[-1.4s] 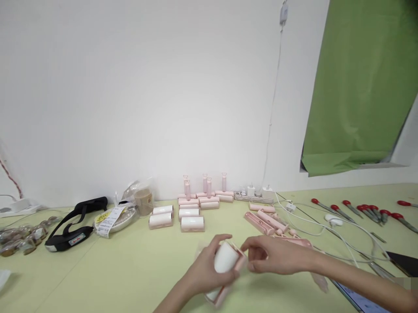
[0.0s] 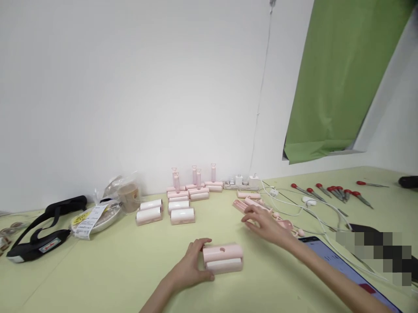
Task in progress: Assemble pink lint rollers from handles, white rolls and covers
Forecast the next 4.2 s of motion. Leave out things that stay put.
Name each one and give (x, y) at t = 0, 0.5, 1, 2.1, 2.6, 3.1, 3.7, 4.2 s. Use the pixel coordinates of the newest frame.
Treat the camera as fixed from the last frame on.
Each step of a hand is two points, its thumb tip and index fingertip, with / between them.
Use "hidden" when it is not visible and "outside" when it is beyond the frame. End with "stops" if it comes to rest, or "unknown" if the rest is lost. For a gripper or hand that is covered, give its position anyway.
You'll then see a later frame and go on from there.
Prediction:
pink roller frame: (223, 252) (226, 252) (216, 249) (215, 257) (220, 269) (220, 267) (218, 256) (221, 255)
translucent roller cover: (225, 270) (229, 270) (221, 264) (223, 267) (220, 289) (217, 290) (220, 273) (221, 272)
translucent pink handle tube: (255, 228) (243, 218) (215, 239) hidden (222, 250) (222, 245) (216, 236) (216, 236)
left hand: (210, 280)/(207, 241) (224, 267)/(222, 247) (216, 262)/(211, 241) (217, 275)/(205, 243) (228, 298)/(206, 253) (220, 282)/(206, 246) (222, 247)/(204, 209) (228, 226)/(221, 237)
right hand: (245, 224)/(242, 224) (240, 227)/(237, 224) (217, 245)/(215, 243) (219, 249)/(219, 247) (223, 255)/(220, 250) (196, 245)/(204, 233) (269, 228)/(259, 223) (257, 214)/(250, 212)

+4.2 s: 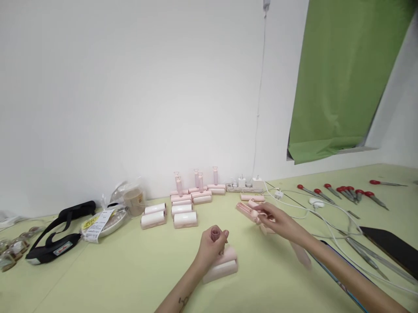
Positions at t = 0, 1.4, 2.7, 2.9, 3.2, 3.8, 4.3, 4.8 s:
white lint roll: (221, 270) (222, 272) (227, 204) (223, 198) stops
pink roller frame: (221, 258) (222, 260) (226, 197) (222, 192) stops
translucent roller cover: (221, 276) (222, 278) (227, 208) (223, 200) hidden hidden hidden hidden
translucent pink handle tube: (216, 239) (217, 242) (224, 187) (220, 184) (219, 185) (220, 182) stops
pink heart-shaped handle cap: (255, 214) (215, 225) (222, 177) (219, 177) (219, 176) (220, 173) stops
white lint roll: (185, 218) (185, 218) (185, 218) (185, 218) (187, 220) (214, 235) (238, 230) (230, 239)
translucent roller cover: (185, 225) (185, 225) (185, 225) (185, 225) (187, 227) (209, 237) (201, 236) (205, 241)
round pink end cap: hidden hidden hidden hidden hidden hidden (227, 230) (208, 229)
round pink end cap: hidden hidden hidden hidden hidden hidden (229, 238) (222, 250)
left hand: (228, 230)/(222, 240) (207, 226)/(220, 244) (177, 226)/(172, 213) (179, 231)/(175, 218) (184, 231)/(176, 217) (214, 209)/(210, 216) (188, 232)/(181, 221) (208, 226)/(202, 214)
right hand: (258, 217)/(251, 215) (209, 225)/(201, 228) (216, 179)/(217, 177) (216, 176)/(216, 173) (215, 191)/(212, 183) (222, 218)/(206, 226) (232, 216)/(225, 218) (224, 222)/(214, 224)

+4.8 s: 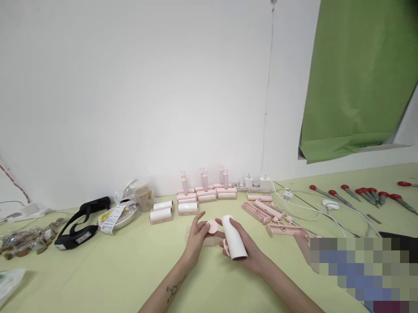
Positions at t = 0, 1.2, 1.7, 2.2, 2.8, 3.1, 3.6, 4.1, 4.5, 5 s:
white lint roll: (233, 237) (214, 230) (226, 234) (226, 250) (217, 255) (212, 247) (217, 252) (214, 262) (225, 284) (217, 257)
pink roller frame: (285, 230) (285, 230) (285, 230) (285, 230) (281, 227) (262, 219) (229, 250) (228, 266) (238, 294) (228, 258)
round pink end cap: (226, 248) (231, 240) (226, 253) (220, 270) (221, 276) (220, 263) (224, 274) hidden hidden hidden
left hand: (212, 224)/(207, 212) (203, 220)/(205, 209) (217, 237)/(219, 220) (212, 222)/(224, 227) (212, 229)/(219, 236) (203, 226)/(212, 232) (208, 225)/(220, 234) (234, 250)/(223, 236) (251, 307)/(242, 263) (228, 244)/(221, 228)
right hand: (228, 221)/(218, 223) (235, 216)/(225, 224) (231, 221)/(225, 220) (225, 277)/(220, 215) (282, 226)/(280, 226) (261, 219)/(258, 216) (225, 239)/(228, 246) (235, 242)/(234, 240) (249, 280)/(245, 276) (235, 260)/(229, 244)

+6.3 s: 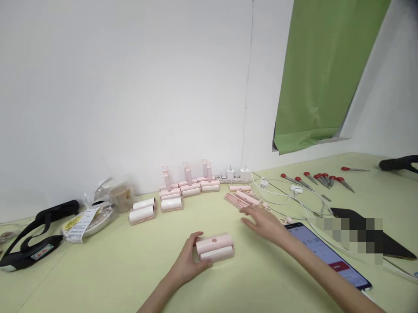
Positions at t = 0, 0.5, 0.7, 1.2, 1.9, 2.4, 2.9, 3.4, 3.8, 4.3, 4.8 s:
white lint roll: (216, 253) (222, 256) (223, 256) (222, 257) (222, 256) (222, 256) (219, 259) (218, 267) stops
translucent roller cover: (217, 259) (223, 262) (223, 262) (221, 263) (223, 262) (223, 262) (221, 268) (219, 279) (218, 275) (216, 277) (216, 278)
pink roller frame: (214, 243) (220, 245) (221, 246) (218, 247) (221, 246) (220, 246) (216, 249) (219, 255) stops
translucent pink handle tube: (249, 227) (237, 223) (224, 231) (223, 238) (222, 233) (219, 236) (215, 233) (212, 236) stops
pink heart-shaped handle cap: hidden hidden (256, 210) (256, 210) hidden hidden hidden (257, 207) (218, 223) (211, 219) (211, 222)
left hand: (207, 262)/(201, 235) (215, 265)/(211, 243) (214, 267)/(210, 243) (215, 266)/(211, 243) (213, 266)/(205, 238) (214, 266)/(206, 248) (209, 273)/(197, 237) (224, 227)/(220, 236) (223, 228)/(218, 242) (222, 235)/(218, 247) (223, 237)/(218, 246)
right hand: (244, 220)/(241, 216) (240, 219)/(237, 215) (227, 227)/(225, 227) (229, 241)/(222, 245) (226, 235)/(220, 236) (217, 231)/(217, 236) (243, 200)/(243, 203) (253, 208)/(256, 212) (223, 225)/(215, 221) (210, 230)/(208, 226) (208, 229)/(213, 229)

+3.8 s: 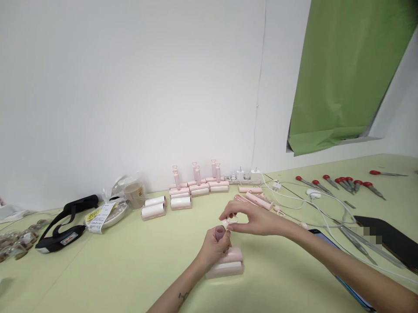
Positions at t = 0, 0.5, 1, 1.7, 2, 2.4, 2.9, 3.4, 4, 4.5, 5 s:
white lint roll: (225, 267) (226, 267) (226, 267) (227, 266) (230, 268) (228, 268) (222, 272) (216, 277) (223, 275) (222, 275) (219, 278)
translucent roller cover: (226, 273) (226, 274) (226, 273) (228, 272) (228, 273) (228, 273) (222, 278) (216, 283) (219, 282) (222, 281) (218, 285)
pink roller frame: (227, 256) (227, 256) (227, 256) (226, 255) (229, 257) (227, 257) (209, 272) (216, 266) (225, 267) (222, 266) (219, 269)
translucent pink handle tube: (220, 238) (221, 237) (222, 238) hidden hidden hidden (212, 247) (213, 253) (212, 250) (212, 247) (213, 256)
pink heart-shaped handle cap: (226, 223) (219, 219) (220, 222) (219, 217) (221, 223) (219, 223) (216, 227) (210, 232) (212, 232) (210, 234) (210, 238)
left hand: (231, 229)/(227, 242) (230, 236)/(226, 247) (231, 238)/(226, 246) (218, 217)/(227, 230) (222, 223)/(226, 232) (219, 227)/(225, 241) (219, 235)/(227, 243) (193, 236)/(219, 251) (210, 236)/(222, 244) (212, 239)/(220, 243) (198, 228)/(219, 251)
right hand: (231, 225)/(223, 221) (218, 230)/(216, 225) (216, 229)/(221, 229) (209, 228)/(198, 238) (215, 236)/(210, 243) (211, 231)/(204, 233) (219, 222)/(211, 224) (210, 238)/(211, 233) (203, 242)/(193, 258) (202, 242)/(195, 244) (212, 242)/(207, 241)

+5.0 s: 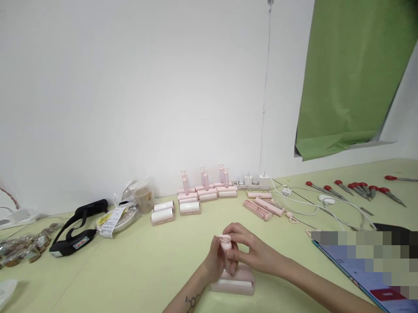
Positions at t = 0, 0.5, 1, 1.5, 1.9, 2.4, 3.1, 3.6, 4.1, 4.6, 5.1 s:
white lint roll: (234, 284) (236, 291) (228, 265) (222, 246) (215, 203) stops
translucent roller cover: (234, 291) (235, 298) (227, 271) (222, 252) (215, 206) stops
pink roller frame: (234, 274) (242, 283) (231, 256) (223, 237) (213, 197) stops
translucent pink handle tube: (228, 260) (230, 262) (226, 239) (222, 223) (212, 188) stops
pink heart-shaped handle cap: (225, 241) (225, 242) (227, 243) (224, 205) (211, 179) stops
white lint roll: (162, 215) (162, 215) (162, 215) (162, 215) (161, 215) (186, 226) (249, 222) (246, 225) (246, 228) (247, 229) (240, 248)
translucent roller cover: (163, 222) (163, 222) (163, 222) (163, 222) (162, 222) (188, 236) (209, 231) (204, 230) (204, 230) (204, 230) hidden
round pink end cap: hidden hidden hidden hidden hidden hidden (237, 225) (232, 226) (231, 228) (232, 230) (224, 221)
left hand: (212, 231)/(233, 255) (214, 250)/(234, 262) unknown
right hand: (227, 246)/(221, 245) (225, 255)/(213, 242) (221, 263)/(213, 267) (220, 212)/(218, 211) (207, 179)/(207, 178) (218, 215)/(213, 214) (240, 216)/(239, 217) (240, 217)/(236, 218) (243, 217)/(234, 216) (243, 217)/(232, 216) (230, 242)/(225, 248)

